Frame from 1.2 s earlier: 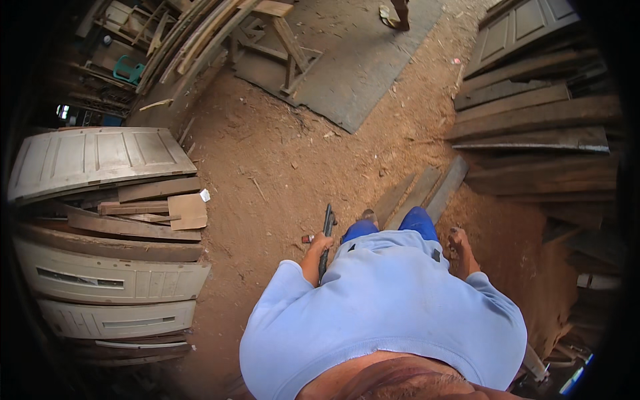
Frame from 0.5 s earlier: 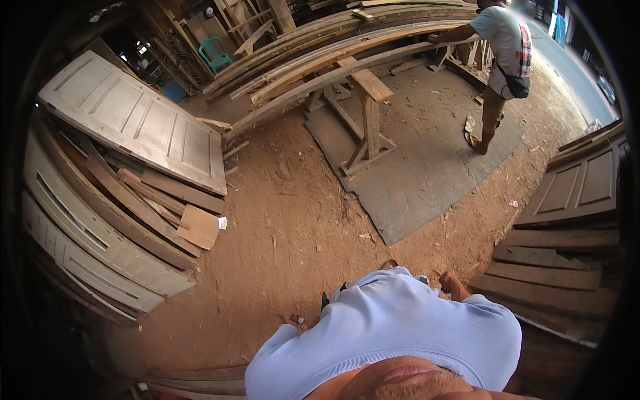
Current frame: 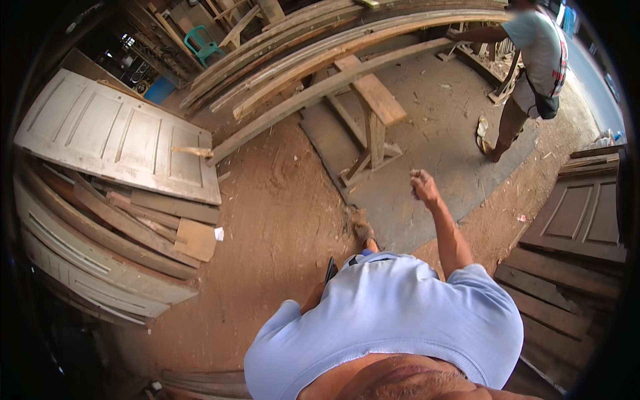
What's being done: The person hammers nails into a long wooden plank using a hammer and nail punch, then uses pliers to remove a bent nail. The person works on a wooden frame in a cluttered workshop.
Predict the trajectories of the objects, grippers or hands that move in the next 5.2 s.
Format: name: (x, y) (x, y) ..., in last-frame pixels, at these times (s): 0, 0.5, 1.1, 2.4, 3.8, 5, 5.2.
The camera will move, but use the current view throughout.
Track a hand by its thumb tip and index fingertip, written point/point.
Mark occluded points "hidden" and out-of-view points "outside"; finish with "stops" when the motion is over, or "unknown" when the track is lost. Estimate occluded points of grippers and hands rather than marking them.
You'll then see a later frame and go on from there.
black-handled claw hammer: (330, 272) (320, 195) (347, 125) (344, 66) (344, 66) hidden hidden
dark metal pliers: hidden (324, 172) (344, 97) (334, 35) (313, 64) hidden hidden
small yellow tape measure: (414, 178) (378, 91) (350, 65) (349, 67) hidden hidden hidden
left hand: (324, 296)/(321, 295) (325, 204)/(319, 200) (356, 129)/(352, 128) (331, 64)/(330, 71) (387, 268)/(389, 271) (356, 316)/(358, 313) (342, 321)/(344, 319)
right hand: (412, 180)/(411, 177) (370, 94)/(374, 87) (335, 71)/(343, 61) (386, 69)/(389, 68) (296, 173)/(289, 174) (235, 350)/(237, 348) outside

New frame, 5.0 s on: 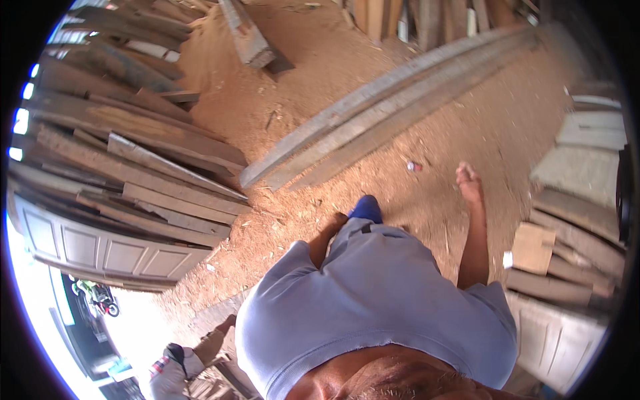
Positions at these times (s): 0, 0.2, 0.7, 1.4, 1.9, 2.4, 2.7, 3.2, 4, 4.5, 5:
left hand: (347, 216)/(347, 218) (364, 206)/(363, 206) (374, 106)/(374, 108) (352, 88)/(355, 92) (354, 73)/(355, 75) (334, 62)/(334, 66) (295, 39)/(295, 44) (273, 10)/(270, 13) outside/(249, 2) outside outside
right hand: (469, 172)/(469, 170) (465, 89)/(448, 51) outside (431, 19)/(431, 22) (393, 2)/(394, 4) (361, 4)/(364, 6) outside/(332, 0) (325, 8)/(329, 10) outside outside outside

